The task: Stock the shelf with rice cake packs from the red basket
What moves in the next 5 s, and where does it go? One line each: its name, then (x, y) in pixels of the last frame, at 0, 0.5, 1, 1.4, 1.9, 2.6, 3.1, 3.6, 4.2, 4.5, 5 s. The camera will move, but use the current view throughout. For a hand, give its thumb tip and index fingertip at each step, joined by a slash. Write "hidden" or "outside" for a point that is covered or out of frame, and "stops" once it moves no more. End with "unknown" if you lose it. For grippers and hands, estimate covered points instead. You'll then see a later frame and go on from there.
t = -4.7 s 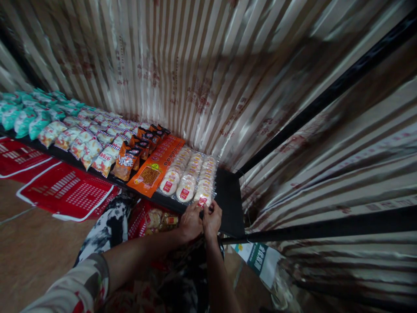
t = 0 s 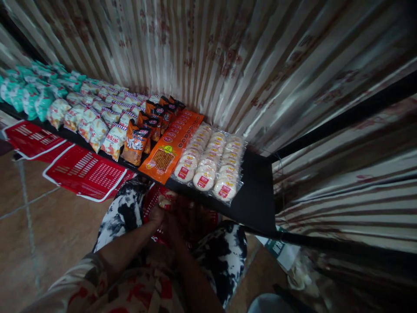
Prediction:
round rice cake pack with red label: hidden hidden hidden (177, 209) (180, 212) (187, 212) (193, 207) (202, 191) (203, 185) stops
right hand: (161, 219)/(157, 217) (175, 215)/(173, 208) (178, 216)/(179, 208) (179, 217)/(179, 214) (183, 218)/(182, 215) (191, 219)/(191, 214) (198, 214)/(200, 210) (207, 200)/(207, 197) (207, 194)/(208, 192) (207, 195)/(209, 190) (209, 196)/(210, 188)

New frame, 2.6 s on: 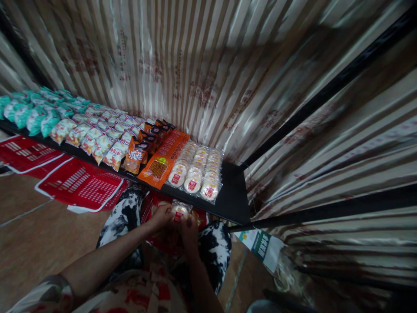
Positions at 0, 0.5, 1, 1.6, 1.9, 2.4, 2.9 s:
round rice cake pack with red label: (180, 212) (185, 206) (192, 192) (192, 187) stops
left hand: (171, 215)/(172, 215) (178, 205)/(181, 202) (184, 193)/(186, 188) (187, 203)/(194, 196) (188, 201)/(192, 195) (191, 197)/(191, 195) (191, 195)/(192, 192)
right hand: (184, 217)/(184, 214) (190, 211)/(191, 209) (196, 198)/(196, 197) (196, 194)/(196, 194) (196, 195)/(197, 192) (198, 196)/(198, 191) (205, 197)/(207, 191)

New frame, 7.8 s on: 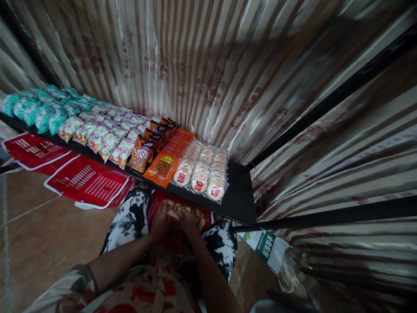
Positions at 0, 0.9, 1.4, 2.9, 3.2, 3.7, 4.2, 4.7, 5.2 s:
round rice cake pack with red label: (173, 215) (173, 217) (174, 210) (180, 186) (180, 185) (181, 185) (184, 187) (199, 189) (199, 188)
right hand: (180, 213)/(176, 217) (179, 212)/(178, 208) (181, 215)/(178, 212) (186, 190)/(184, 190) (186, 190)/(185, 189) (186, 191)/(186, 190) (191, 194)/(191, 192) (205, 196)/(205, 196) (204, 193)/(205, 194)

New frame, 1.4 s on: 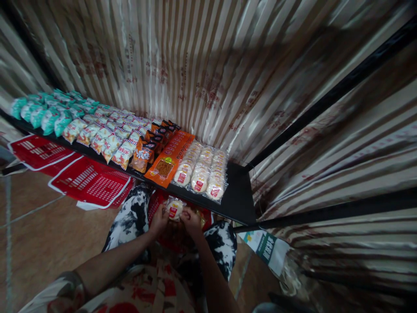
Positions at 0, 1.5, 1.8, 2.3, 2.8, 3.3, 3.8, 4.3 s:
round rice cake pack with red label: (174, 210) (181, 186) (180, 185) (181, 185) (184, 187) (199, 188) stops
left hand: (168, 210)/(169, 210) (176, 196)/(176, 185) (176, 195)/(178, 186) (176, 195)/(179, 185) (179, 196)/(183, 188) (192, 201)/(198, 193) (195, 197)/(197, 195) (196, 193)/(196, 194)
right hand: (181, 214)/(179, 212) (186, 190)/(184, 190) (186, 189)/(185, 189) (186, 191)/(186, 190) (191, 193)/(191, 192) (205, 196)/(205, 196) (203, 193)/(204, 194) (204, 192)/(205, 193)

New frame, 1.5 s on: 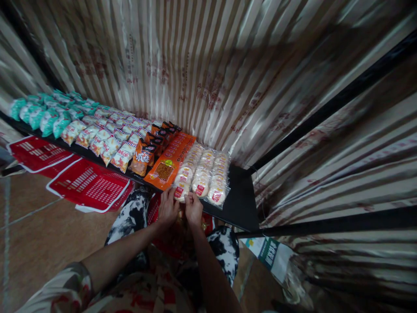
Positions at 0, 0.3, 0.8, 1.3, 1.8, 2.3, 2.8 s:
round rice cake pack with red label: (181, 190) (181, 189) (181, 189) (185, 191) (200, 193) stops
left hand: (176, 201)/(176, 189) (176, 200)/(178, 190) (176, 199)/(180, 189) (179, 201)/(184, 193) (192, 206)/(199, 198) (196, 201)/(198, 200) (197, 197)/(197, 198)
right hand: (187, 194)/(185, 195) (187, 194)/(186, 193) (187, 195)/(186, 194) (192, 198)/(192, 196) (206, 201)/(206, 201) (204, 198)/(205, 199) (205, 196)/(206, 197)

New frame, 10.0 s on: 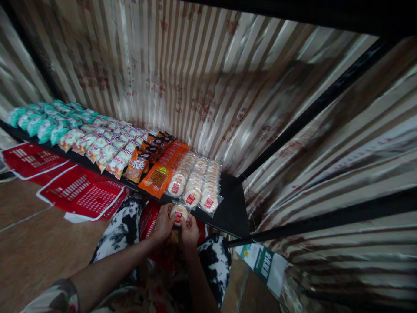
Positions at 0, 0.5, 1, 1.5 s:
round rice cake pack with red label: (179, 215) (175, 197) (174, 192) (175, 193)
left hand: (173, 214)/(173, 206) (171, 207)/(176, 198) stops
right hand: (182, 217)/(184, 215) (180, 200)/(180, 198) (179, 200)/(180, 192) (187, 207)/(187, 198)

